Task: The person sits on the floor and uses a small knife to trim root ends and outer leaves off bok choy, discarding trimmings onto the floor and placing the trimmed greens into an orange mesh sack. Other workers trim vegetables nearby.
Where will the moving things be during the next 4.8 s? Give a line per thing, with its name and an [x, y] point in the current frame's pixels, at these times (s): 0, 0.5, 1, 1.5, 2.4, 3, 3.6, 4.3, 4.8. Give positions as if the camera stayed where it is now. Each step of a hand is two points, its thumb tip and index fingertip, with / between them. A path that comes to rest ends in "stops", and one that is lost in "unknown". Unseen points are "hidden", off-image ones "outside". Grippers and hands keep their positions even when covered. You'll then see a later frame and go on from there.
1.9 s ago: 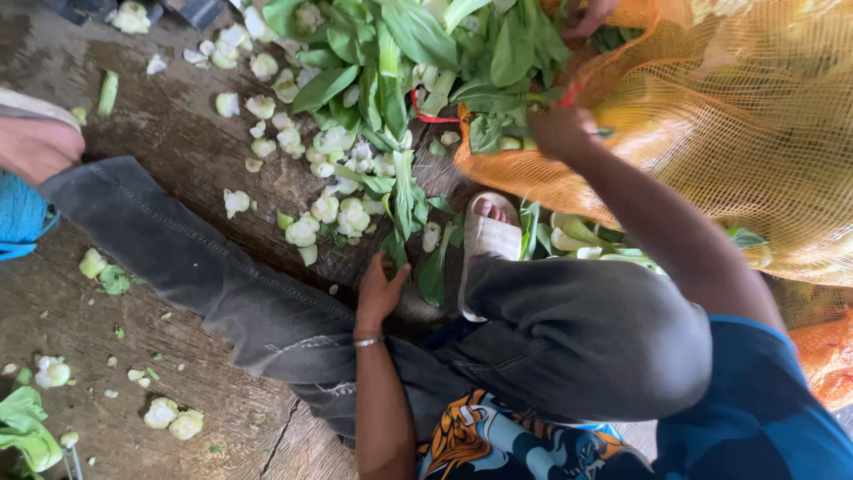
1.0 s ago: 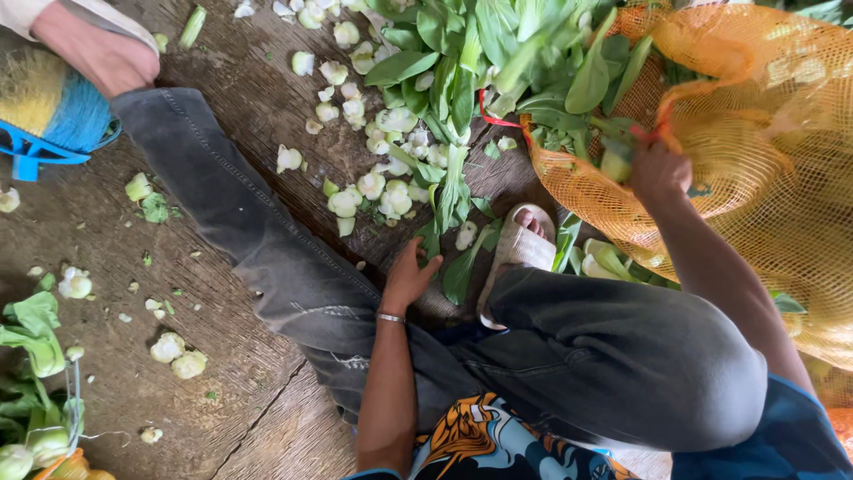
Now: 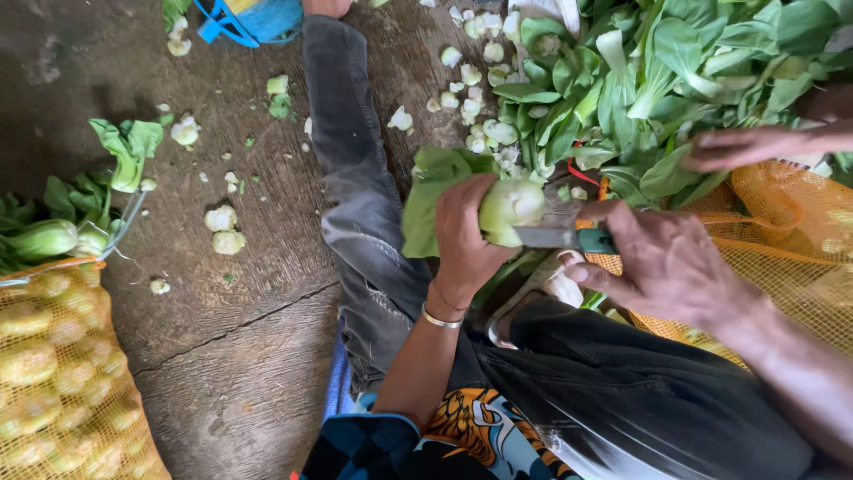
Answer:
small knife with teal handle: [566, 237] [596, 185] [601, 215] [576, 228] [715, 318] [658, 279] [578, 226] [568, 239] [569, 231]
large bok choy: [480, 207] [527, 262] [525, 238] [531, 249] [476, 224] [507, 232] [534, 230] stops
loose bok choy outer leaves: hidden hidden hidden [558, 310] [735, 391] hidden hidden hidden hidden
left hand: [527, 224]/[485, 178] [532, 253]/[514, 183] [545, 252]/[536, 200] [557, 274]/[544, 214] [487, 225]/[484, 190] [524, 236]/[514, 193] [554, 248]/[543, 193] [568, 252]/[550, 191] [561, 248]/[547, 195]
right hand: [575, 257]/[593, 206] [573, 218]/[556, 185] [557, 235]/[567, 189] [557, 261]/[565, 223] [695, 335]/[700, 310] [734, 219]/[719, 221] [597, 243]/[611, 217] [589, 254]/[598, 223] [584, 248]/[594, 217]

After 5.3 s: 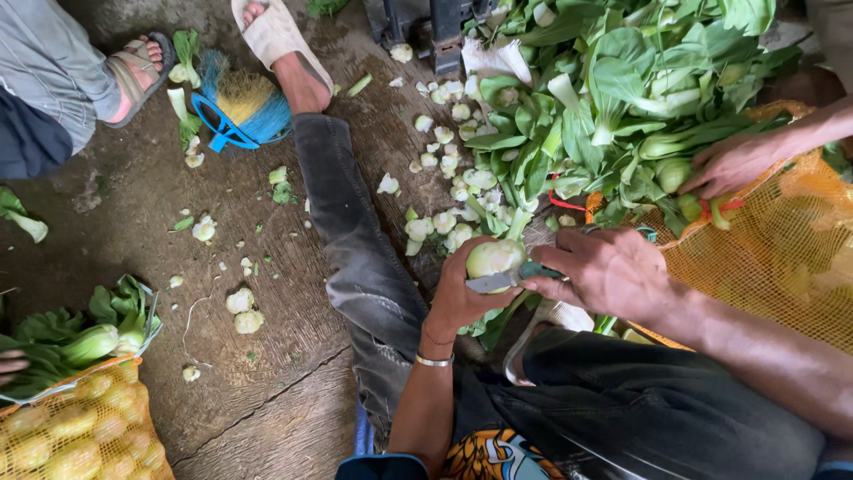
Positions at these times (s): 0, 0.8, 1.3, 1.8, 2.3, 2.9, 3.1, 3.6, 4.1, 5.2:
small knife with teal handle: [516, 276] [597, 204] [526, 274] [552, 242] [560, 201] [576, 278] [576, 293] [568, 223] [572, 167] [638, 432]
large bok choy: [494, 273] [522, 309] [527, 292] [543, 290] [524, 257] [508, 246] [495, 241] [545, 249] [552, 205] hidden
left hand: [518, 289]/[496, 240] [546, 343]/[531, 282] [540, 319]/[525, 247] [477, 267]/[456, 227] [521, 287]/[509, 242] [494, 235]/[510, 230] [495, 244]/[501, 235] [461, 274]/[467, 275] [446, 253]/[448, 256] [455, 282]/[450, 284]
right hand: [532, 287]/[539, 259] [609, 218]/[622, 212] [529, 317]/[506, 255] [545, 273]/[558, 233] [531, 221]/[556, 202] [527, 219]/[522, 249] [516, 241]/[519, 262] [553, 256]/[557, 234] [560, 181]/[564, 183] [619, 419]/[636, 424]

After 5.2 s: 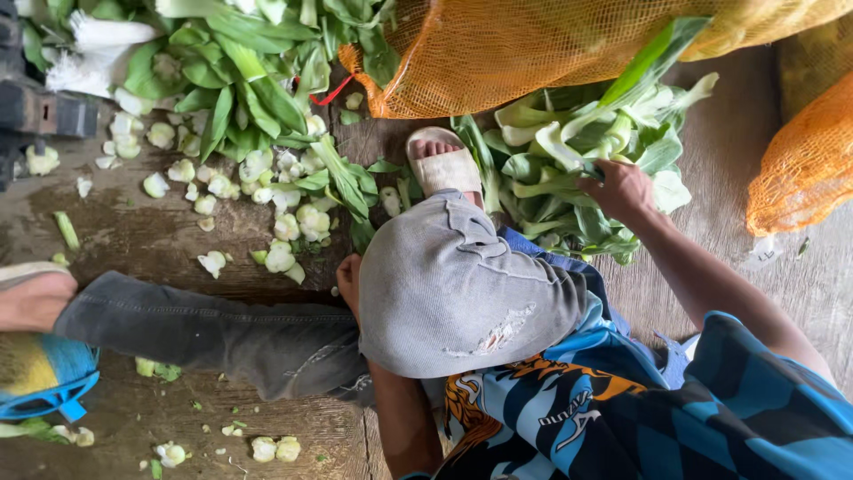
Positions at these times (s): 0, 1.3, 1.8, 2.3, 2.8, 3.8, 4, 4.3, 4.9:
small knife with teal handle: [590, 169] outside [265, 14] [306, 233] [298, 265] [327, 213] [331, 204] [306, 174] [318, 110]
small bok choy: hidden outside [294, 62] [294, 260] [297, 260] [332, 266] [328, 254] [326, 236] [350, 170]
left hand: [354, 249]/[356, 252] [313, 180]/[315, 184] [313, 134]/[267, 128] [318, 236]/[250, 248] [335, 248]/[273, 229] [365, 262]/[326, 238] [358, 246]/[269, 205] [362, 221]/[231, 230] [361, 242]/[311, 241]
right hand: [570, 179]/[584, 165] outside [264, 74]/[248, 24] [329, 245]/[294, 205] [315, 268]/[286, 227] [274, 125]/[254, 141] [338, 193]/[320, 170] [315, 215]/[306, 186] [337, 147]/[316, 99]

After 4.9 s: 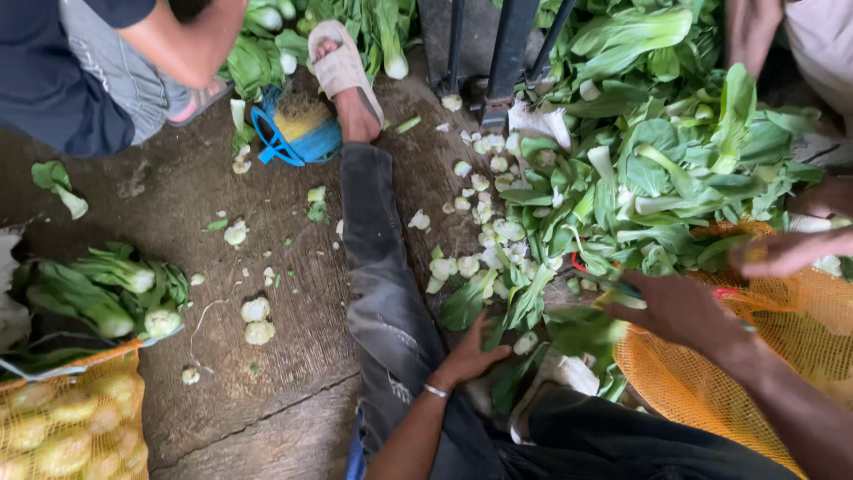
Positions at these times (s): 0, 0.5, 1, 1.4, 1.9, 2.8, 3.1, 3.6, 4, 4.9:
small knife with teal handle: [624, 293] [673, 280] [724, 266] [718, 293] [711, 325] [771, 355] [768, 319] [640, 348] [593, 330] [581, 334]
small bok choy: [586, 327] outside hidden hidden hidden hidden hidden hidden hidden hidden
slender bok choy: hidden hidden hidden hidden [844, 378] [755, 360] [731, 321] [573, 295] [549, 301] [562, 323]
left hand: [515, 349]/[487, 305] [489, 315]/[471, 297] [498, 319]/[482, 305] [502, 329]/[491, 318] [521, 318]/[512, 312] [558, 292]/[542, 284] [555, 301]/[547, 292] [568, 283]/[561, 268] [568, 316]/[540, 278] [584, 347]/[571, 298]
right hand: [610, 316]/[623, 288] [719, 35]/[742, 11] [689, 251]/[685, 253] [646, 385]/[650, 378] [725, 333]/[737, 322] [742, 347]/[792, 351] [733, 328]/[766, 320] [654, 361]/[636, 319] [606, 339]/[620, 311] [588, 345]/[613, 327]

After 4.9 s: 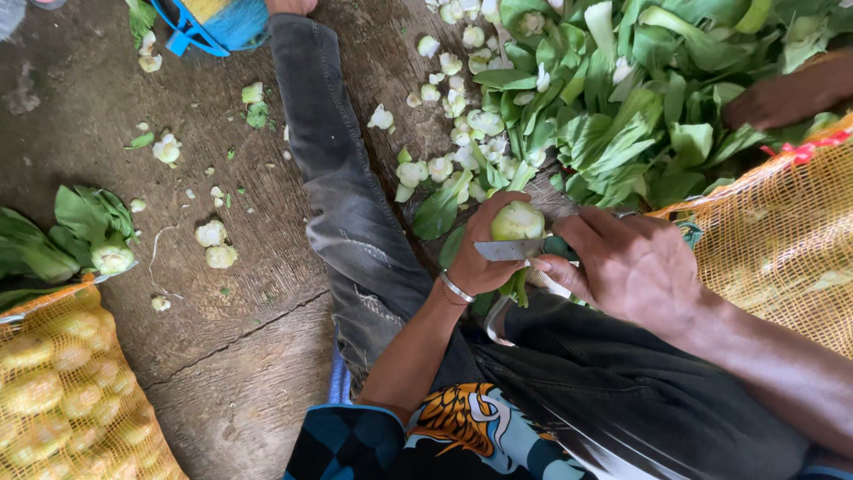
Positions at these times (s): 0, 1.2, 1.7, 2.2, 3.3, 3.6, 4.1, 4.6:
small knife with teal handle: [530, 248] [592, 180] [540, 223] [539, 215] [649, 179] [672, 172] [689, 175] [697, 105]
slender bok choy: [517, 231] [506, 266] [528, 249] [511, 257] hidden hidden hidden hidden
left hand: [541, 256]/[527, 201] [534, 293]/[520, 229] [549, 271]/[541, 217] [511, 228]/[509, 209] [449, 224]/[441, 187] [477, 275]/[474, 242] [473, 254]/[469, 228] [473, 247]/[465, 222]
right hand: [538, 262]/[570, 237] [601, 200]/[631, 205] [528, 259]/[531, 202] [539, 242]/[547, 189] unknown

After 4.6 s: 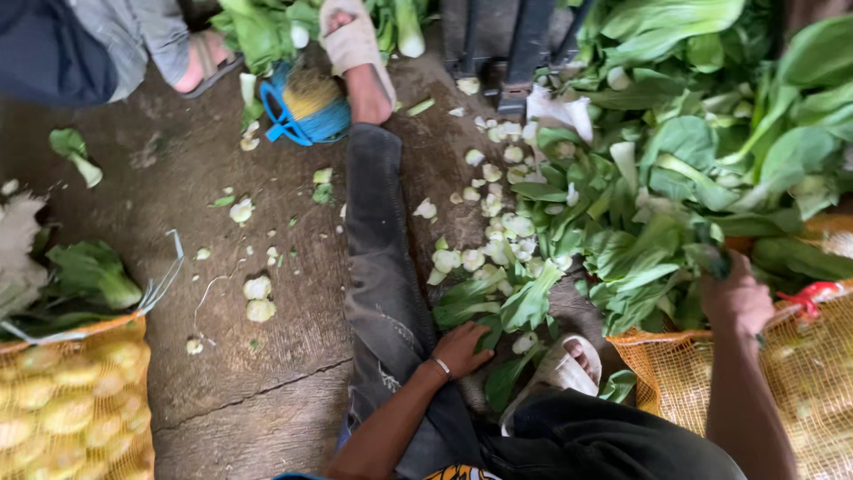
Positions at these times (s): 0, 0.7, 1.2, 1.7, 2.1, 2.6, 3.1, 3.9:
small knife with teal handle: [713, 256] [572, 386] [553, 379] [550, 370] [537, 378] [537, 372] [597, 332] [554, 371]
bok choy with thick blemished base: hidden [508, 329] [508, 326] [527, 333] [525, 345] [523, 338] [531, 346] [513, 341]
left hand: [494, 353]/[489, 327] [479, 269]/[508, 270] [538, 352]/[496, 286] [539, 342]/[507, 302] [539, 350]/[507, 319] [542, 345]/[507, 313] [567, 370]/[522, 311] [544, 348]/[493, 312]
right hand: [692, 261]/[730, 240] [621, 390]/[595, 351] [568, 400]/[595, 365] [562, 393]/[588, 363] [556, 402]/[585, 369] [553, 394]/[590, 373] [623, 361]/[635, 361] [571, 384]/[591, 370]

